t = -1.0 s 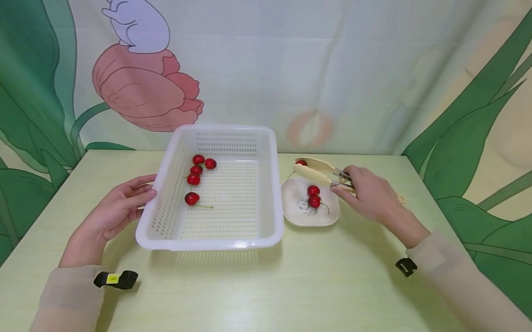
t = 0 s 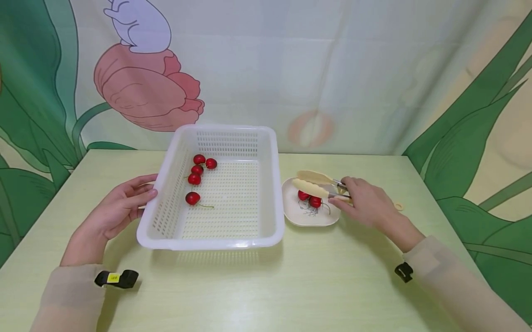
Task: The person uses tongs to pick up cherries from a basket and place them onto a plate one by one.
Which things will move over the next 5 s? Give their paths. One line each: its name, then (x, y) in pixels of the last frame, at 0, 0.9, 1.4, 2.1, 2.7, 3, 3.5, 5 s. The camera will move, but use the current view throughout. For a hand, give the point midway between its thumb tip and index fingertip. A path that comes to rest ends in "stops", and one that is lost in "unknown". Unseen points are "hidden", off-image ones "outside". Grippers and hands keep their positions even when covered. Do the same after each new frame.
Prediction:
cream and metal tongs: (331, 189) (324, 168) (307, 166) (280, 170) (256, 175) (245, 178) (227, 182) (217, 198)
right hand: (322, 190) (317, 174) (301, 171) (279, 175) (257, 177) (249, 179) (233, 185) (221, 197)

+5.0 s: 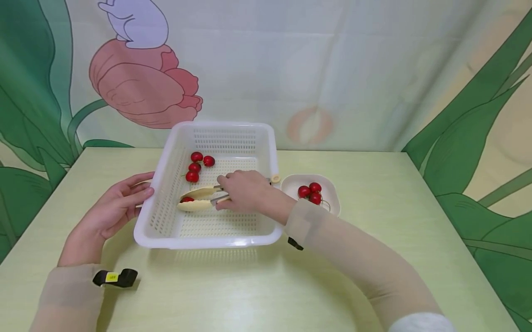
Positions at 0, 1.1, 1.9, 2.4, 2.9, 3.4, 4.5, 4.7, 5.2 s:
cream and metal tongs: (216, 196) (220, 182) (245, 164) (266, 162) (289, 160) (309, 163) (324, 182) (324, 182) (319, 172)
red cherry: (188, 200) (187, 183) (210, 159) (231, 154) (258, 148) (289, 150) (302, 195) (320, 210) (320, 210)
right hand: (221, 195) (226, 185) (250, 171) (266, 170) (285, 169) (302, 171) (315, 187) (314, 187) (310, 177)

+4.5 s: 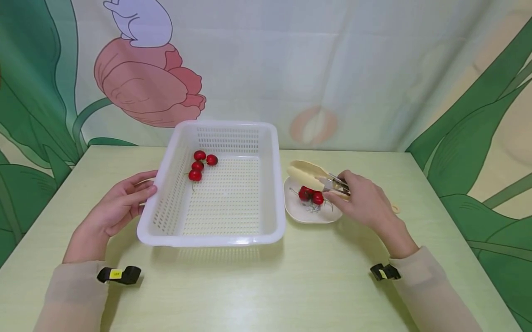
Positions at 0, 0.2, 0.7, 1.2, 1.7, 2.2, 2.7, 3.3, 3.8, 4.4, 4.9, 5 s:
cream and metal tongs: (327, 182) (327, 182) (322, 172) (308, 161) (284, 154) (266, 148) (251, 150) (239, 155) (233, 159) (230, 165) stops
red cherry: (305, 195) (323, 209) stops
right hand: (318, 187) (317, 186) (313, 177) (301, 167) (280, 162) (267, 156) (253, 158) (242, 162) (237, 165) (234, 168) stops

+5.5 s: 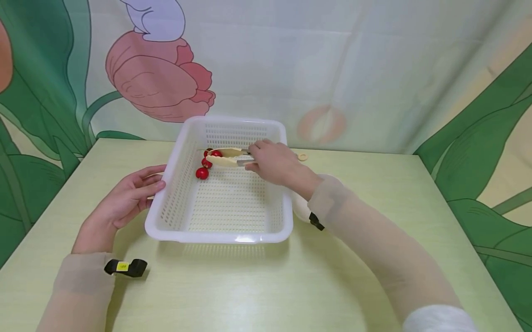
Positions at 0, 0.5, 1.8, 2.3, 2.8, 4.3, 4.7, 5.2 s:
cream and metal tongs: (241, 158) (256, 149) (321, 156) (340, 175) (337, 192) (324, 154) (304, 148) (273, 152)
red cherry: (216, 155) (230, 144) (302, 146) (321, 166) (318, 185) (311, 201) stops
right hand: (246, 163) (258, 154) (316, 163) (331, 179) (330, 193) (317, 159) (301, 155) (275, 156)

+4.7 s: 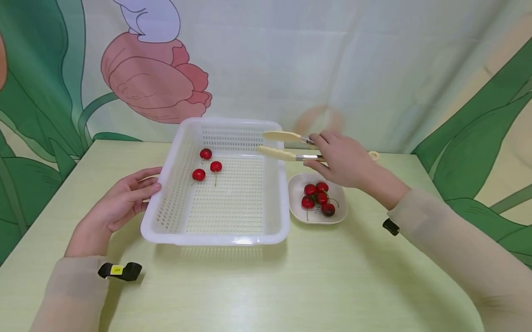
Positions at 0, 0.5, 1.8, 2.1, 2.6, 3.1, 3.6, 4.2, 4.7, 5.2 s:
cream and metal tongs: (301, 148) (270, 153) (230, 154) (229, 154) (230, 157) (228, 162) (226, 162) (226, 158) (243, 151) (254, 151)
red cherry: (205, 154) (205, 154) (205, 154) (205, 154) (201, 159) (203, 163) (201, 164) (197, 158) (212, 148) (221, 145)
right hand: (297, 155) (272, 157) (236, 164) (234, 163) (236, 163) (235, 166) (233, 165) (234, 162) (249, 156) (260, 156)

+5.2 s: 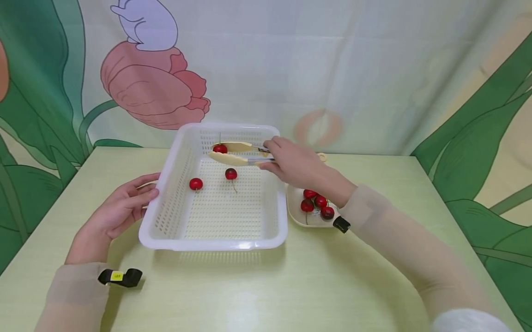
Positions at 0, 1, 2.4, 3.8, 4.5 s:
cream and metal tongs: (252, 155) (289, 158) (332, 185) (333, 192) (333, 179)
red cherry: (219, 149) (257, 149) (303, 173) (298, 196) (298, 196)
right hand: (258, 160) (290, 166) (325, 188) (327, 193) (326, 184)

